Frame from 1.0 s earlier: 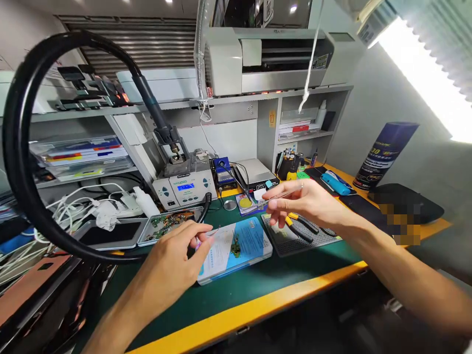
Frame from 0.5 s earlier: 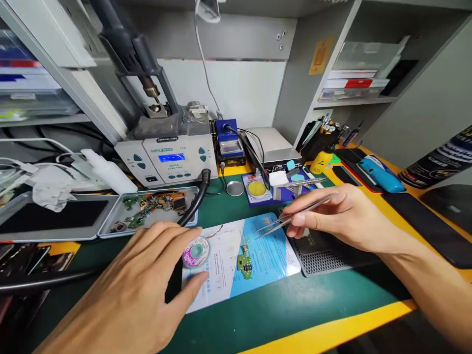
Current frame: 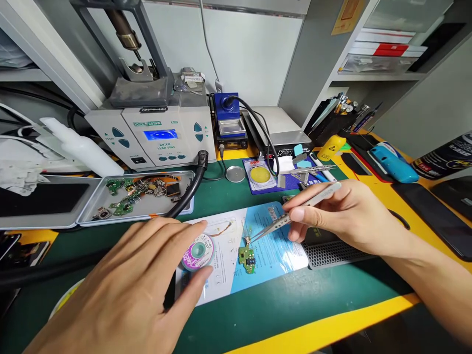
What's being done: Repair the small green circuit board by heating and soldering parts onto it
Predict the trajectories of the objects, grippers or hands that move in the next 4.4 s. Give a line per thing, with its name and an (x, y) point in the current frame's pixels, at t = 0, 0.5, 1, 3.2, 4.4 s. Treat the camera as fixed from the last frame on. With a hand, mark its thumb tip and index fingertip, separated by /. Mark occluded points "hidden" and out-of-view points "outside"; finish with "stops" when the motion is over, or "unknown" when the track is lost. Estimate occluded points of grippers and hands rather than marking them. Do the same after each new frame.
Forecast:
metal tweezers: (294, 213) (289, 210) (287, 213) (316, 224) (314, 231)
right hand: (288, 215)/(290, 225) (283, 203)/(286, 214) (281, 206)/(283, 217) (297, 229)/(302, 233) (298, 245)/(297, 238)

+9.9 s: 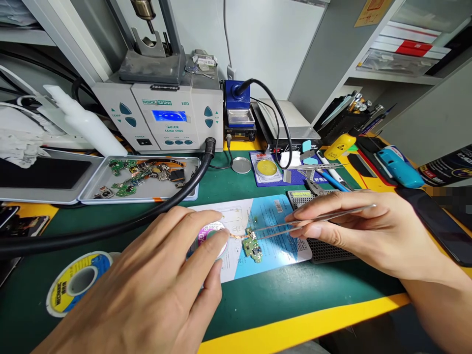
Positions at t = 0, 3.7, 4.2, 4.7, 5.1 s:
metal tweezers: (316, 219) (316, 221) (323, 233) (322, 222) (314, 220)
small green circuit board: (252, 247) (252, 247) (251, 246) (254, 238) (254, 238)
left hand: (213, 267)/(226, 255) (207, 259)/(222, 242) (204, 249)/(215, 230) (209, 247)/(216, 230) (209, 248)/(210, 237)
right hand: (300, 238)/(295, 222) (300, 233)/(299, 225) (305, 245)/(308, 234) (308, 231)/(307, 226) (298, 219)/(304, 233)

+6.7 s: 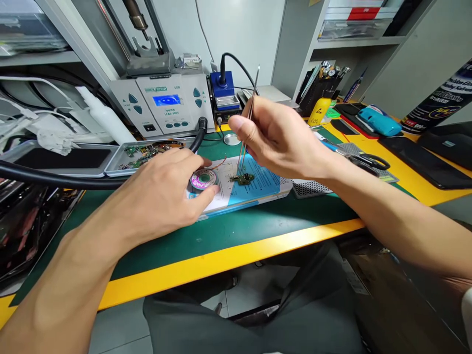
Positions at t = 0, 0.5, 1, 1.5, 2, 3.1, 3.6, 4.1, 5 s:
metal tweezers: (249, 121) (245, 123) (242, 124) (239, 127) (238, 126) (245, 117) (245, 132) (258, 127) (258, 135)
left hand: (210, 181)/(208, 171) (211, 182)/(209, 174) (210, 180)/(211, 171) (211, 180)/(211, 171) (214, 184)/(211, 171) (209, 184)/(202, 181) (213, 183)/(214, 171) (214, 183)/(212, 168) (213, 182)/(214, 167)
right hand: (222, 119)/(259, 135) (226, 119)/(259, 138) (221, 128)/(252, 141) (219, 128)/(254, 142) (219, 131)/(250, 142) (227, 117)/(248, 140) (226, 117)/(251, 144) (237, 114)/(259, 132) (233, 133)/(256, 144)

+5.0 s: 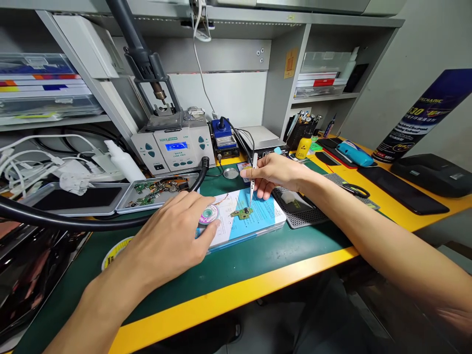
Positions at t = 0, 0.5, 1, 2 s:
metal tweezers: (253, 177) (254, 177) (273, 179) (281, 272)
small green circuit board: (243, 212) (243, 210) (244, 201) (239, 221)
right hand: (233, 177)/(252, 183) (233, 174)/(254, 183) (253, 183)/(268, 190) (266, 260)/(271, 270)

